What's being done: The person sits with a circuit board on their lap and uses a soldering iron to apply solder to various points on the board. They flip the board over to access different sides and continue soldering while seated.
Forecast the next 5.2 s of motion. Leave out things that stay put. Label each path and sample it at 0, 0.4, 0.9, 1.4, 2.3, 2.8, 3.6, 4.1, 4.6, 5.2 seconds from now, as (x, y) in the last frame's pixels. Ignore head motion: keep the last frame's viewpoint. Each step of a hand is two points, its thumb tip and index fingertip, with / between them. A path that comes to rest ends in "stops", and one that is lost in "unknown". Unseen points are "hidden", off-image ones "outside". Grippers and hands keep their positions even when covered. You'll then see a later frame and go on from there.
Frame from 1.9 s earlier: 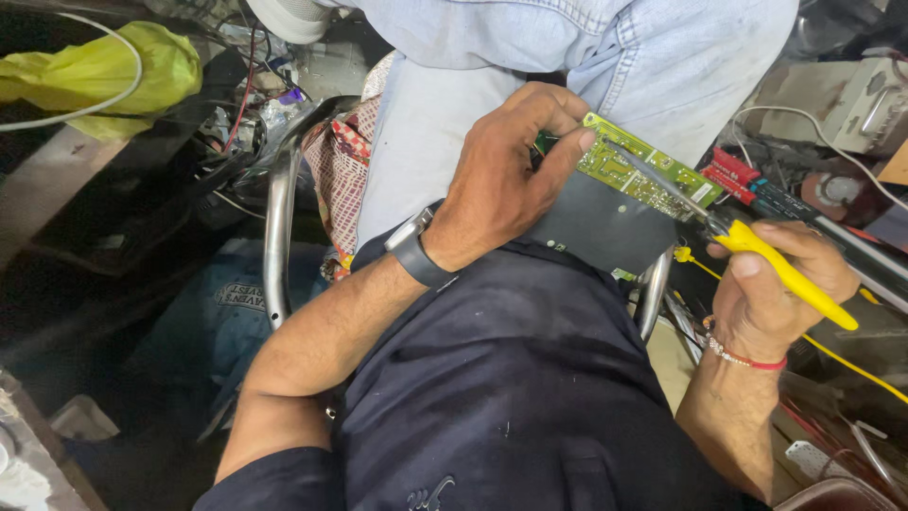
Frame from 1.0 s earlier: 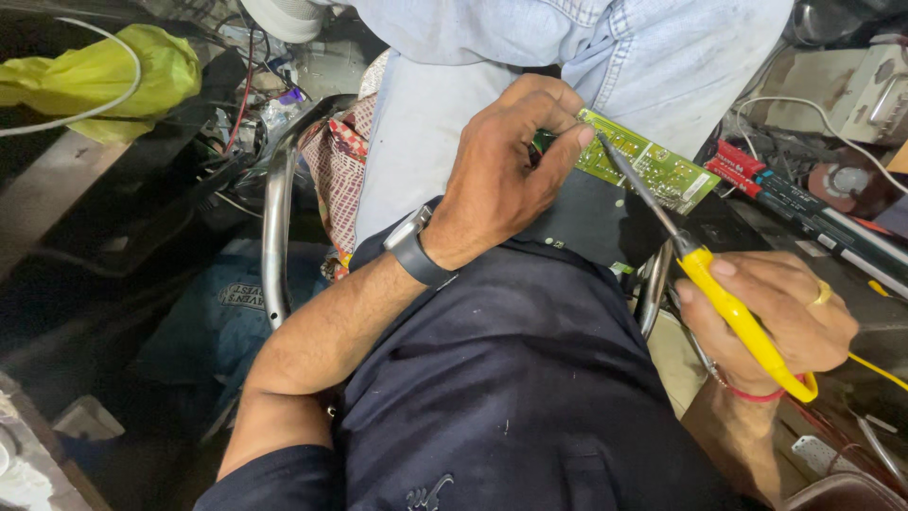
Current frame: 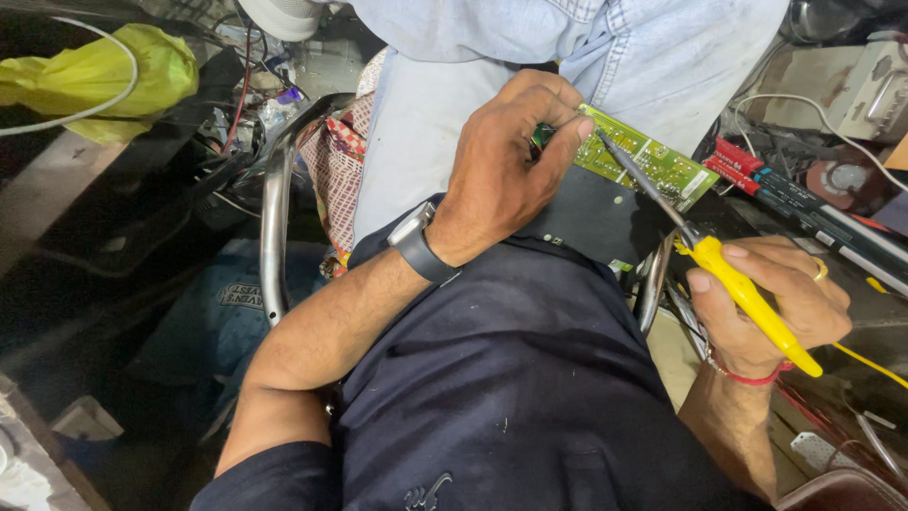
green and orange circuit board: (620, 199) (620, 199) (620, 198) (617, 198) (581, 227) (581, 227) (614, 192) stops
yellow-handled soldering iron: (707, 251) (708, 250) (705, 249) (698, 248) (770, 259) (782, 266) (712, 239) (710, 240) (706, 248) (715, 241)
right hand: (696, 269)/(737, 246) (700, 268)/(737, 246) (691, 268)/(727, 246) (687, 265)/(720, 245) (797, 294)/(791, 277) (805, 299)/(814, 267) (703, 257)/(734, 241) (700, 257)/(732, 240) (691, 261)/(730, 245) (702, 257)/(735, 240)

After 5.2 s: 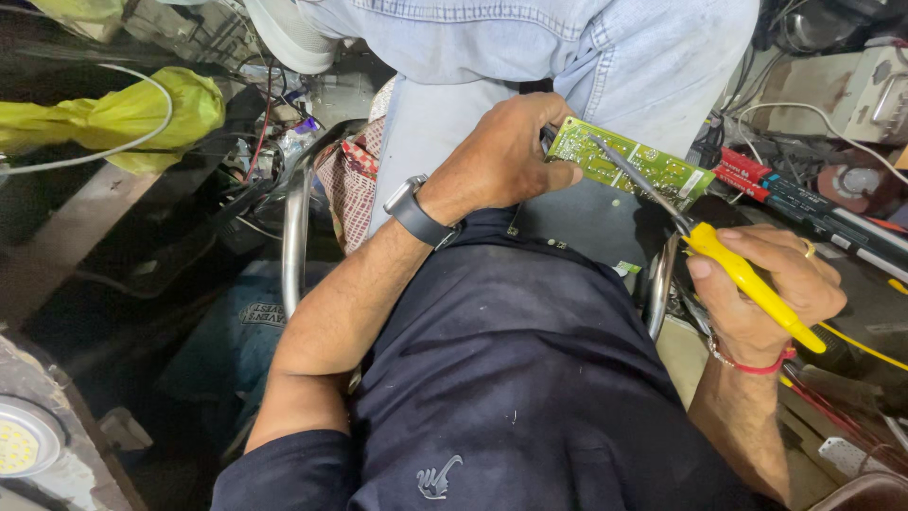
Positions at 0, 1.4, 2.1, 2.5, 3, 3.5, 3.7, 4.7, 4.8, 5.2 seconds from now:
green and orange circuit board: (609, 200) (579, 213) (650, 225) (667, 181) (684, 132) (667, 158) (665, 158) (637, 169) stops
yellow-handled soldering iron: (704, 238) outside hidden hidden hidden hidden hidden hidden hidden hidden
left hand: (578, 177)/(569, 142) (562, 186)/(563, 150) (618, 237)/(647, 190) (678, 294)/(702, 304) (611, 289)/(610, 216) (609, 363)/(680, 252) (606, 380)/(672, 254) (632, 299)/(695, 269) (639, 294)/(700, 270) (647, 295)/(703, 268)
right hand: (692, 254)/(724, 237) outside outside/(861, 163) (893, 238)/(795, 205) (837, 158)/(800, 121) (823, 145)/(792, 101) (824, 137)/(788, 90) (794, 104)/(744, 67) (795, 99)/(738, 70) (791, 90)/(727, 70)

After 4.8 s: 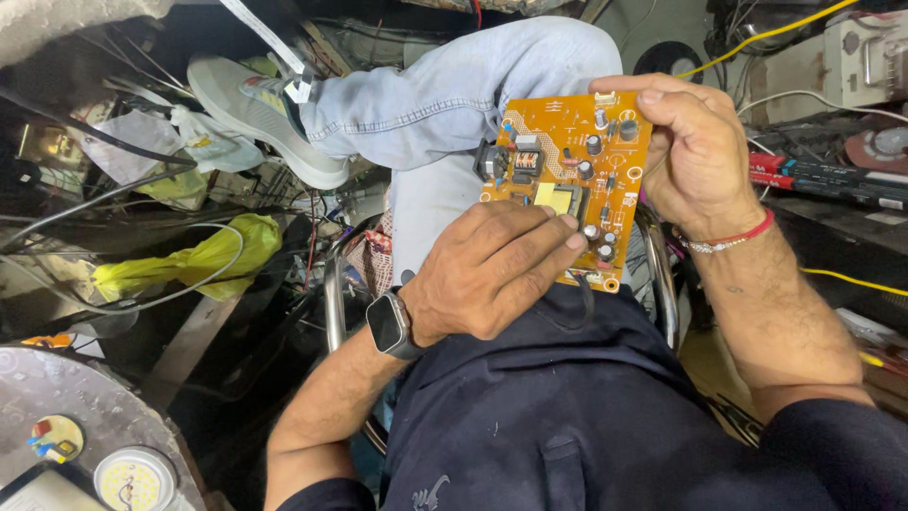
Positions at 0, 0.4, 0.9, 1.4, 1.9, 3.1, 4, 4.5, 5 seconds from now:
green and orange circuit board: (565, 182) (568, 186) (561, 188) (574, 185) (531, 192) (538, 198) (534, 187) (530, 214) (527, 210)
yellow-handled soldering iron: hidden hidden hidden hidden hidden outside outside outside (718, 211)
left hand: (552, 269)/(575, 235) (561, 269)/(571, 231) (560, 269)/(568, 228) (571, 274)/(578, 222) (480, 136)/(503, 144) (481, 156)/(506, 151) (484, 140)/(502, 158) (483, 164)/(503, 169) (473, 176)/(496, 180)
right hand: (650, 101)/(605, 94) (643, 95)/(597, 96) (637, 100)/(589, 96) (655, 88)/(594, 103) (633, 167)/(610, 210) outside outside outside (742, 231)/(731, 219)

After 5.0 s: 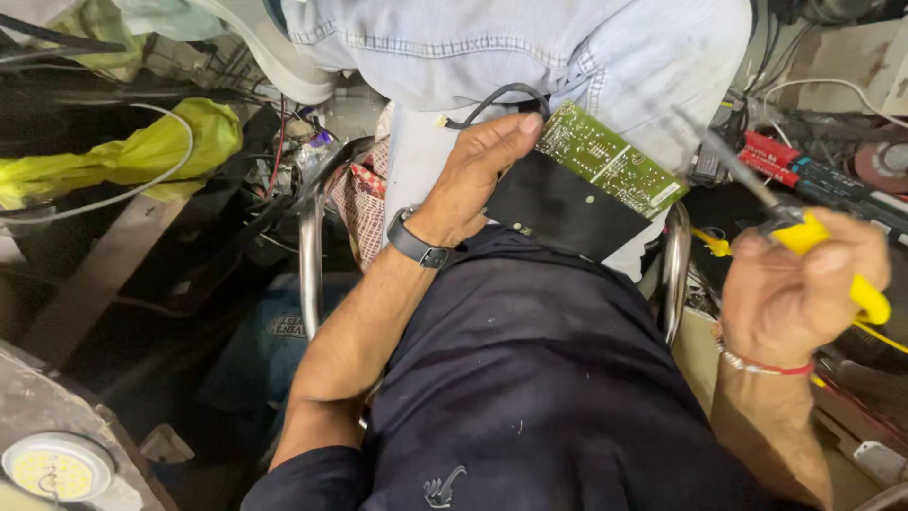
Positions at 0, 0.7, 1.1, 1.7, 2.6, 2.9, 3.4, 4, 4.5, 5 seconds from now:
green and orange circuit board: (585, 185) (580, 195) (582, 194) (574, 189) (572, 170) (570, 168) (570, 171) (560, 185) (576, 202) (569, 197)
yellow-handled soldering iron: (794, 230) (681, 258) (680, 256) (742, 244) (695, 249) (679, 254) (717, 239) (803, 179) (876, 160) (842, 169)
left hand: (530, 128)/(554, 138) (522, 131)/(551, 139) (524, 132)/(556, 141) (562, 103)/(558, 147) (600, 57)/(578, 98) (600, 56)/(572, 97) (602, 59)/(573, 93) (596, 81)/(515, 121) (627, 116)/(535, 142) (617, 104)/(544, 146)
right hand: (817, 262)/(803, 241) (676, 273)/(699, 255) (669, 272)/(697, 256) (746, 287)/(767, 243) (670, 269)/(700, 255) (663, 266)/(684, 261) (702, 256)/(733, 238) (837, 209)/(822, 178) outside (866, 199)/(872, 161)

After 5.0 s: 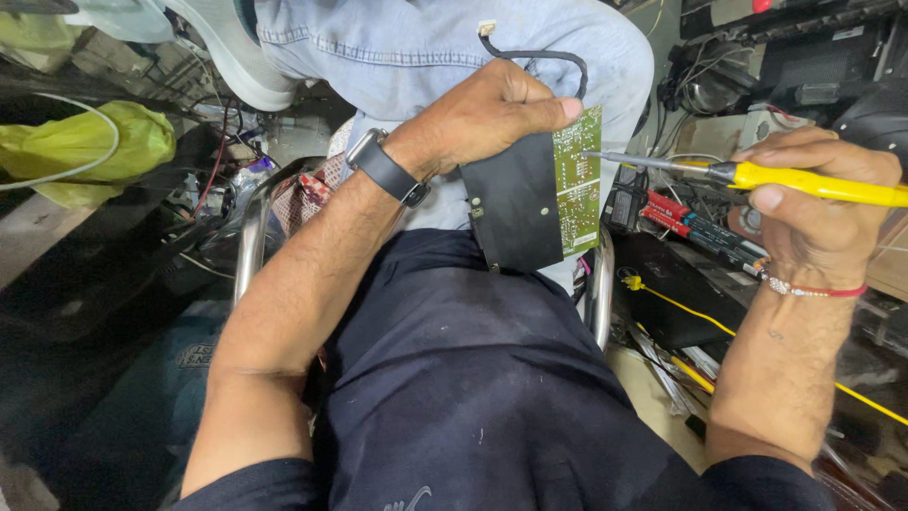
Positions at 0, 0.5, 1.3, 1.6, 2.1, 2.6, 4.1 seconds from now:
green and orange circuit board: (533, 190) (533, 196) (555, 183) (519, 203) (493, 195) (481, 200) (482, 200)
yellow-handled soldering iron: (745, 175) (740, 176) (891, 170) (735, 280) (653, 302) (597, 302) (590, 287)
left hand: (576, 109)/(512, 143) (576, 119)/(502, 138) (584, 128)/(575, 147) (570, 135)/(565, 148) (456, 79)/(520, 125) (477, 169)/(501, 136) (479, 175)/(505, 144)
right hand: (764, 197)/(765, 168) (768, 187)/(760, 164) outside/(871, 194) (779, 305)/(754, 280) (663, 326)/(677, 299) (582, 311)/(609, 308) (579, 301)/(603, 281)

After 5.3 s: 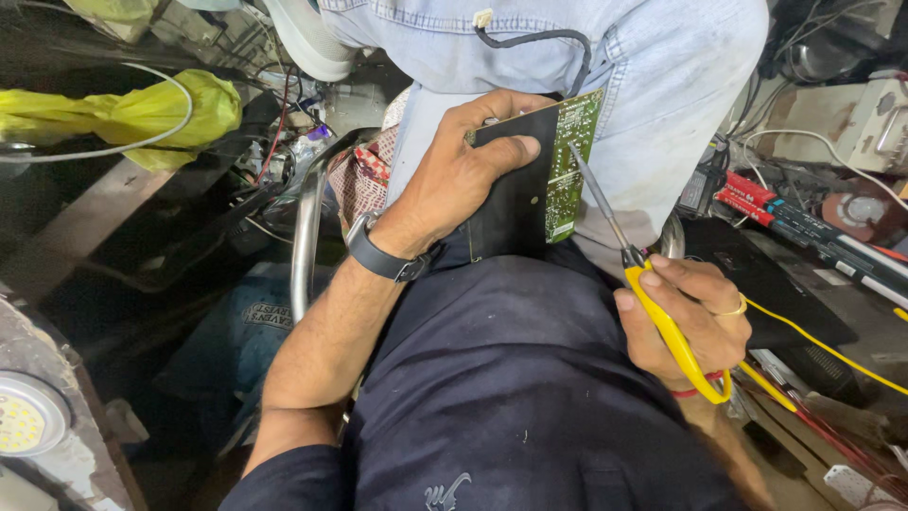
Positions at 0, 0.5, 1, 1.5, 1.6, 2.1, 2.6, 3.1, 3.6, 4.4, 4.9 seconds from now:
green and orange circuit board: (531, 179) (528, 178) (526, 176) (556, 164) (561, 170) (557, 215) (556, 239) (561, 232) (564, 229) (650, 226) (652, 247)
yellow-handled soldering iron: (637, 274) (627, 273) (619, 275) (618, 277) (613, 284) (603, 306) (684, 336) (636, 330) (632, 330) (662, 335) (791, 347)
left hand: (528, 146)/(556, 112) (526, 140)/(548, 114) (522, 140)/(543, 114) (536, 141)/(555, 89) (538, 155)/(555, 93) (511, 215)/(516, 160) (503, 233)/(514, 175) (516, 232)/(524, 170) (522, 236)/(526, 167) (620, 279)/(620, 193) (608, 275)/(623, 194)
right hand: (623, 286)/(645, 278) (609, 288)/(626, 284) (608, 284)/(612, 284) (601, 285)/(589, 290) (579, 304)/(585, 292) (594, 292)/(595, 295) (652, 363)/(681, 351) (622, 346)/(653, 320) (616, 345)/(649, 323) (625, 328)/(632, 330) (775, 378)/(806, 344)

